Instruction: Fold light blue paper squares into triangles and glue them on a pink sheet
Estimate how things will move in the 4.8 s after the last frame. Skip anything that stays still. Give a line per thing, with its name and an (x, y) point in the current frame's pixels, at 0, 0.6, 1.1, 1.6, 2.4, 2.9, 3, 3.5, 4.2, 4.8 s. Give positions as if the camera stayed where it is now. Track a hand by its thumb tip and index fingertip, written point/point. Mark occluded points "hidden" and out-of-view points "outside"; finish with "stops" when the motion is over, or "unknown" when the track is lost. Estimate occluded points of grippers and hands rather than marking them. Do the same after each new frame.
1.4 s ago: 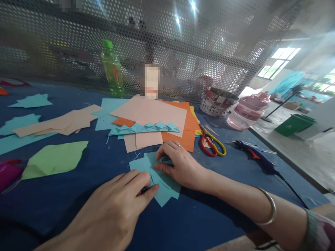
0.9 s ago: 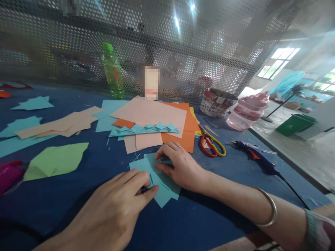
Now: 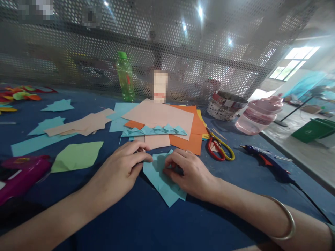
left hand: (142, 159)/(152, 162) (150, 172)/(155, 179) (153, 172)/(153, 184) (154, 178)/(159, 185) (153, 186)/(162, 195) (153, 187)/(161, 198) (153, 188)/(162, 196) (155, 187)/(163, 195) (155, 188)/(160, 198) (156, 188)/(159, 198)
right hand: (167, 167)/(167, 169) (168, 170)/(164, 173) (170, 170)/(165, 171) (173, 176)/(166, 184) (163, 176)/(169, 176) (164, 174)/(169, 176) (164, 174)/(169, 176) (164, 174)/(169, 175) (169, 174)/(167, 169) (176, 173)/(167, 166)

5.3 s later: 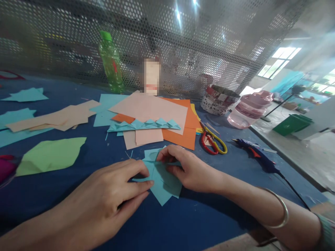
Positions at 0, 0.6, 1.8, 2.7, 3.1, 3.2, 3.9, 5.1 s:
left hand: (145, 186)/(156, 191) (140, 171)/(145, 181) (147, 170)/(146, 180) (146, 171)/(147, 170) (144, 170)/(138, 161) (143, 170)/(137, 160) (141, 165)/(145, 166) (150, 195)/(157, 203)
right hand: (174, 168)/(159, 163) (174, 168)/(157, 170) (174, 179)/(162, 196) (170, 183)/(157, 197) (173, 183)/(156, 196) (172, 182)/(156, 196) (174, 183)/(155, 197) (158, 173)/(160, 176)

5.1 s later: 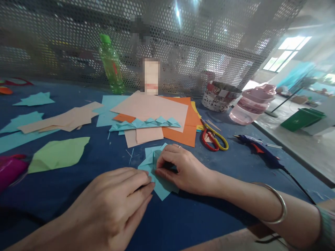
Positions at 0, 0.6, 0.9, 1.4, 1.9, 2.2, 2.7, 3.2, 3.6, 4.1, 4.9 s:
folded light blue paper square: (152, 169) (152, 169) (153, 168) (153, 168) (153, 168) (154, 167) (155, 162) (154, 162) (157, 162) (155, 163) (157, 161)
left hand: (149, 190)/(156, 198) (151, 192)/(162, 188) (153, 193)/(161, 192) (154, 192)/(159, 192) (154, 192)/(158, 195) (155, 190)/(155, 200) (145, 161)/(148, 162) (148, 159)/(142, 156) (148, 157)/(148, 153) (148, 154)/(149, 152) (143, 169)/(154, 173)
right hand: (158, 170)/(160, 172) (157, 169)/(161, 173) (158, 170)/(161, 173) (160, 172)/(160, 165) (156, 179)/(159, 163) (160, 168)/(162, 160) (166, 150)/(162, 154) (168, 151)/(160, 154) (167, 151)/(159, 148) (164, 159)/(158, 146) (167, 155)/(160, 149)

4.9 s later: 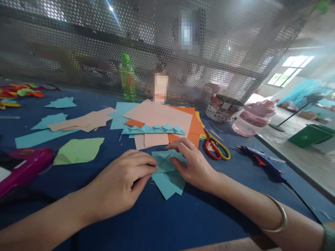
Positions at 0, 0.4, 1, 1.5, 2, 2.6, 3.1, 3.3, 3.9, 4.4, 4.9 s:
left hand: (151, 170)/(159, 175) (150, 171)/(158, 175) (151, 172)/(165, 169) (149, 173)/(163, 177) (148, 175)/(157, 180) (149, 173)/(163, 174) (148, 174)/(162, 178) (151, 175)/(161, 178) (159, 180)/(160, 178) stops
right hand: (172, 159)/(166, 152) (165, 166)/(162, 165) (170, 167)/(165, 170) (170, 167)/(165, 170) (170, 166)/(162, 172) (170, 168)/(163, 176) (170, 169)/(164, 176) (171, 169)/(164, 176) (170, 173)/(163, 176) (174, 171)/(171, 179) (171, 170)/(162, 171)

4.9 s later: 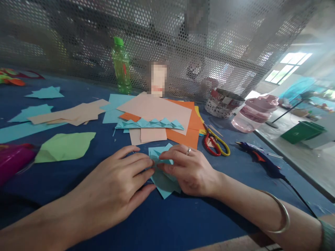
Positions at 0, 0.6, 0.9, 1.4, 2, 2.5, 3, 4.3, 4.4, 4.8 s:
left hand: (157, 179)/(157, 177) (157, 179)/(158, 176) (154, 177)/(159, 175) (159, 167)/(160, 167) (159, 163)/(158, 167) (160, 163)/(158, 169) (160, 165)/(157, 172) (154, 168)/(159, 172) (155, 168)/(158, 173) (156, 169)/(156, 176)
right hand: (170, 167)/(159, 168) (174, 166)/(165, 170) (175, 165)/(163, 164) (173, 167)/(166, 162) (173, 165)/(166, 162) (170, 164)/(164, 160) (169, 165)/(164, 159) (174, 164)/(162, 167) (176, 163)/(162, 167) (170, 167)/(163, 172)

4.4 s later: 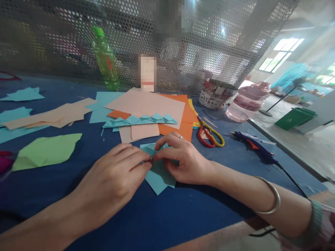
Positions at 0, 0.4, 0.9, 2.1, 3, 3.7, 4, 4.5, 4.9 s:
left hand: (146, 165)/(150, 170) (147, 166)/(149, 174) (149, 170)/(148, 178) (148, 170)/(147, 178) (146, 171)/(154, 165) (145, 173)/(154, 174) (145, 175)/(152, 178) stops
right hand: (169, 159)/(154, 164) (163, 163)/(156, 169) (160, 167)/(163, 173) (161, 166)/(159, 171) (167, 161)/(160, 164) (164, 161)/(158, 168) (165, 160)/(158, 167) (165, 161)/(161, 171) (165, 161)/(156, 167)

